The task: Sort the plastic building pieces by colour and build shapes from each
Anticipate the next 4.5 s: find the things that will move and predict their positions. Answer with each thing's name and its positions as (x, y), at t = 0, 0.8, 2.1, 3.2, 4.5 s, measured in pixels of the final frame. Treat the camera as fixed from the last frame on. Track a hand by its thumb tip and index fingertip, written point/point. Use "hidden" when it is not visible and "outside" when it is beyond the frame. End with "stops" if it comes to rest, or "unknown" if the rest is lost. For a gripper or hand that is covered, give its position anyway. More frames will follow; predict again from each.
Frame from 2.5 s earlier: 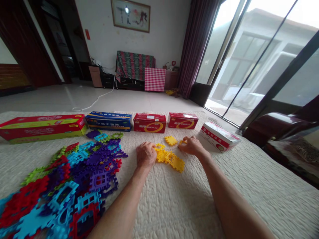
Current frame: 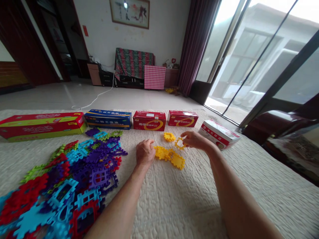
yellow frame piece: (180, 143) (175, 133) (170, 134) stops
yellow frame piece: (160, 151) (160, 151) (160, 151) (158, 144) (182, 139)
right hand: (184, 141)/(179, 137) (176, 139)/(171, 129) (172, 140)/(165, 130) (165, 143)/(161, 149) (184, 145)/(180, 136)

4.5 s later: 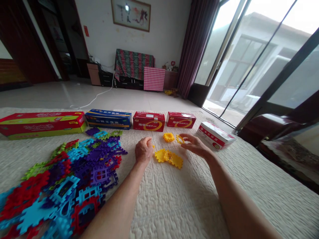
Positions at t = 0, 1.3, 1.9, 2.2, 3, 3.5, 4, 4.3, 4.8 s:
yellow frame piece: (180, 139) (169, 135) (169, 135) (169, 135) hidden hidden hidden hidden hidden
yellow solid square piece: (176, 161) (178, 157) (182, 151) (180, 141) (170, 135) stops
yellow window piece: (168, 157) (168, 157) (168, 157) (168, 157) (168, 157) (172, 152) stops
right hand: (182, 145)/(178, 136) (178, 163)/(173, 153) (180, 156)/(179, 145) (178, 146)/(175, 135) (170, 164)/(168, 151) (173, 153)/(169, 153) (178, 154)/(172, 148) (179, 154)/(174, 149) (177, 157)/(173, 147)

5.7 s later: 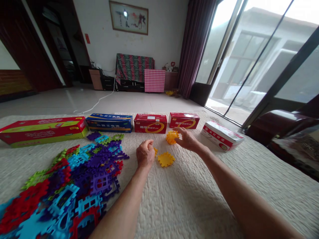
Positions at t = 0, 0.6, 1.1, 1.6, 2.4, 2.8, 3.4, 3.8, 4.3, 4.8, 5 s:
yellow solid square piece: (165, 159) (165, 159) (161, 160) (167, 154) (167, 151) (174, 134) (172, 135) (172, 135) (172, 135) (172, 135) hidden
yellow window piece: hidden hidden hidden (165, 164) (165, 164) (165, 164) (165, 164) (163, 157) (168, 158) (171, 144) (173, 135)
right hand: (177, 138)/(173, 130) (169, 167)/(163, 159) (165, 167)/(160, 158) (171, 150)/(166, 149) (170, 157)/(167, 148) (177, 138)/(175, 130) (169, 167)/(164, 156) (169, 160)/(164, 159) (170, 164)/(166, 152) (174, 151)/(170, 142) (177, 139)/(174, 132)

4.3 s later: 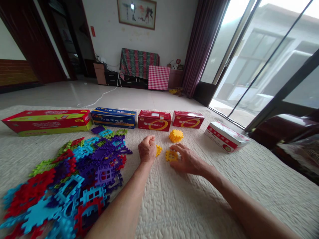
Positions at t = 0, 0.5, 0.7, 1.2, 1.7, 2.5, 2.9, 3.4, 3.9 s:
yellow window piece: (171, 155) (175, 142) (178, 133) (176, 133) (176, 133) (176, 133) hidden hidden hidden
yellow solid square piece: (159, 151) (159, 151) (159, 151) (159, 151) (159, 150) (166, 151) (176, 133) stops
right hand: (173, 162)/(169, 150) (178, 149)/(174, 139) (181, 137)/(178, 130) (174, 143)/(170, 138) (161, 152)/(159, 152) (166, 154)/(162, 146) (181, 135)/(174, 127) (177, 141)/(185, 127) (173, 138)/(179, 125)

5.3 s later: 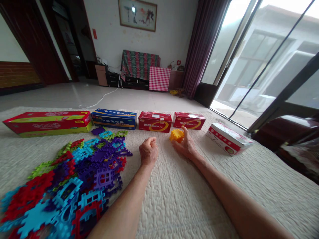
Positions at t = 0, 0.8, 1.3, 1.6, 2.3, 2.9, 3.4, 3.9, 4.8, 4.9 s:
lime green building piece: hidden hidden hidden hidden (49, 193) (87, 202) (84, 202) (83, 202) (96, 200) (99, 197)
left hand: (153, 143)/(157, 139) (148, 159)/(155, 152) (86, 139)/(93, 132) (75, 146)/(77, 142) (130, 149)/(138, 144) (70, 169)/(84, 161) (64, 179)/(81, 172) (67, 169)/(78, 166) (78, 166)/(86, 168) (73, 171)/(83, 170)
right hand: (174, 141)/(182, 126) (161, 153)/(159, 146) (157, 153)/(154, 148) (157, 153)/(154, 149) (156, 151)/(155, 145) (138, 160)/(134, 158) (139, 158)/(137, 156) (139, 158)/(137, 156) (134, 165)/(133, 156) (135, 164)/(134, 156)

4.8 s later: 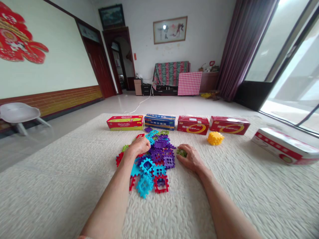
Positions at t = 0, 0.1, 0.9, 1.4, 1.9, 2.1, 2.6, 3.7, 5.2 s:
lime green building piece: (182, 153) (182, 153) (184, 150) (185, 150) (190, 149) (190, 149) (190, 149) hidden hidden
lime green frame piece: hidden hidden hidden (144, 142) (173, 142) (179, 150) (178, 150) (178, 150) (181, 149)
left hand: (147, 149)/(150, 151) (144, 151)/(148, 152) (147, 151)/(149, 150) (141, 139)/(144, 137) (167, 143)/(169, 138) (168, 140)/(170, 137) (153, 144)/(157, 138) (154, 146)/(159, 143) (154, 137)/(149, 146)
right hand: (179, 155)/(177, 149) (179, 154)/(177, 149) (182, 152)/(181, 148) (184, 151)/(182, 147) (192, 142)/(190, 141) (187, 145)/(186, 142) (180, 152)/(179, 149) (179, 154)/(178, 149) (182, 153)/(181, 149)

